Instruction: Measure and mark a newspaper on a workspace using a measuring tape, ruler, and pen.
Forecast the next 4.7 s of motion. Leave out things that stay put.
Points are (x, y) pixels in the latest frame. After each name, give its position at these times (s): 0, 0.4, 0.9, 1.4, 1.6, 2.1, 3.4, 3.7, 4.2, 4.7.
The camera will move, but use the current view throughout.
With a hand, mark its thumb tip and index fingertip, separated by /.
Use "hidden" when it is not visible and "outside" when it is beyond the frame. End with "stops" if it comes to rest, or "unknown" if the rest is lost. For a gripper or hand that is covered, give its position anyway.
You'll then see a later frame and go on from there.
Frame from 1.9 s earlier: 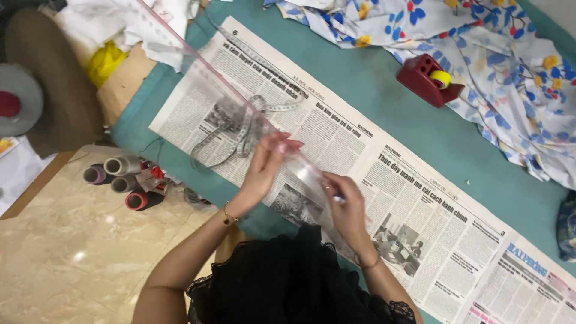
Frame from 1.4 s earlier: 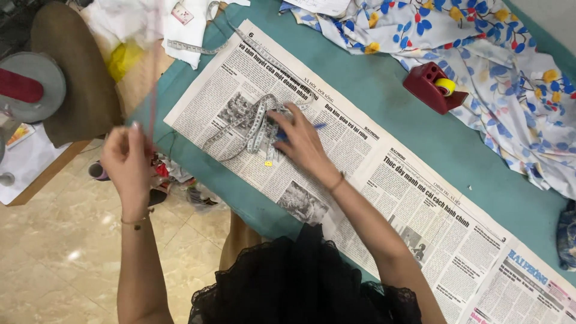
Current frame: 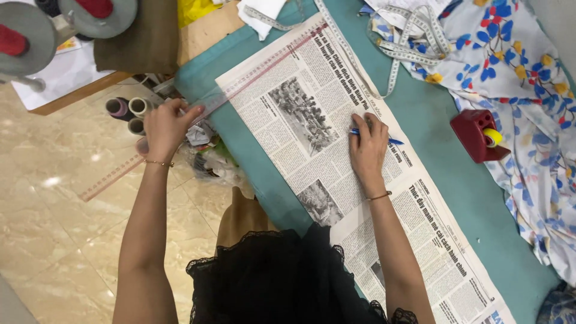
clear ruler with red markings: (203, 107) (205, 106) (204, 105) (206, 103) (206, 103) (207, 100) (226, 102) (279, 122) (383, 262) outside
blue pen: (377, 137) (376, 136) (377, 134) (378, 135) (378, 136) (377, 138) (388, 174) (420, 267) outside outside
left hand: (202, 109)/(186, 114) (203, 107)/(186, 116) (204, 105)/(187, 115) (204, 103)/(188, 113) (205, 103)/(188, 113) (205, 100)/(187, 111) (208, 109)/(201, 117) (251, 131)/(244, 138) (377, 249)/(370, 241) outside
right hand: (353, 133)/(354, 116) (353, 132)/(355, 115) (354, 132)/(355, 115) (354, 132)/(356, 116) (354, 133)/(356, 116) (353, 134)/(355, 118) (363, 169)/(371, 152) (395, 245)/(410, 236) outside outside

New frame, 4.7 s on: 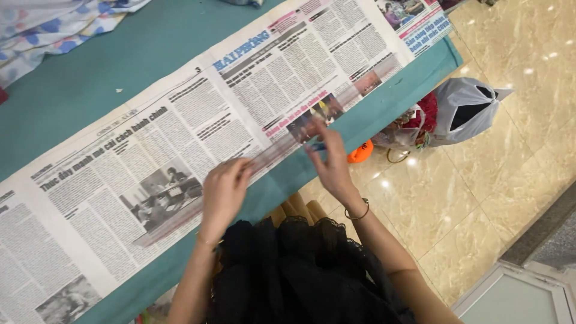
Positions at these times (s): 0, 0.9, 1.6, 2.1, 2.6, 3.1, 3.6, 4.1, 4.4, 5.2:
clear ruler with red markings: (268, 155) (458, 105) (416, 100) (430, 98) (427, 98) (420, 93) (420, 94) (423, 92) (421, 96) (421, 97)
blue pen: (320, 147) (465, 109) (423, 99) (447, 86) (474, 56) (465, 60) (464, 53) (445, 46) (400, 1) outside
left hand: (250, 169)/(249, 162) (329, 150)/(330, 136) (366, 77)/(363, 53) (381, 61)/(378, 41) (392, 70)/(380, 41) (388, 62)/(374, 30) (389, 64)/(375, 31) (390, 62)/(375, 30) (390, 62)/(372, 30) (388, 62)/(369, 33)
right hand: (304, 151)/(307, 126) (488, 91)/(485, 76) (413, 94)/(421, 96) (437, 81)/(440, 81) (488, 43)/(466, 48) (487, 56)/(458, 58) (481, 49)/(455, 54) (440, 43)/(440, 42) (398, 0)/(396, 1) outside

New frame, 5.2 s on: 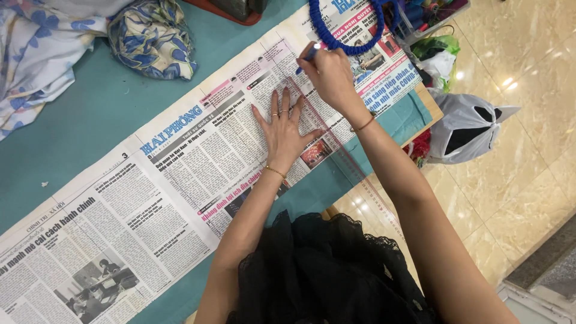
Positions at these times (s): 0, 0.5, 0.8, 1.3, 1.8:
clear ruler with red markings: (361, 174) (386, 181) (399, 192) (401, 192) (403, 195)
blue pen: (308, 59) (396, 113) (402, 129) (400, 128) (396, 125)
left hand: (323, 132)/(300, 99) (349, 163)/(343, 126) (351, 159)/(345, 122) (354, 160)/(348, 128) (358, 166)/(352, 134)
right hand: (300, 64)/(306, 64) (391, 110)/(390, 111) (400, 125)/(398, 124) (399, 125)/(396, 124) (393, 121)/(391, 120)

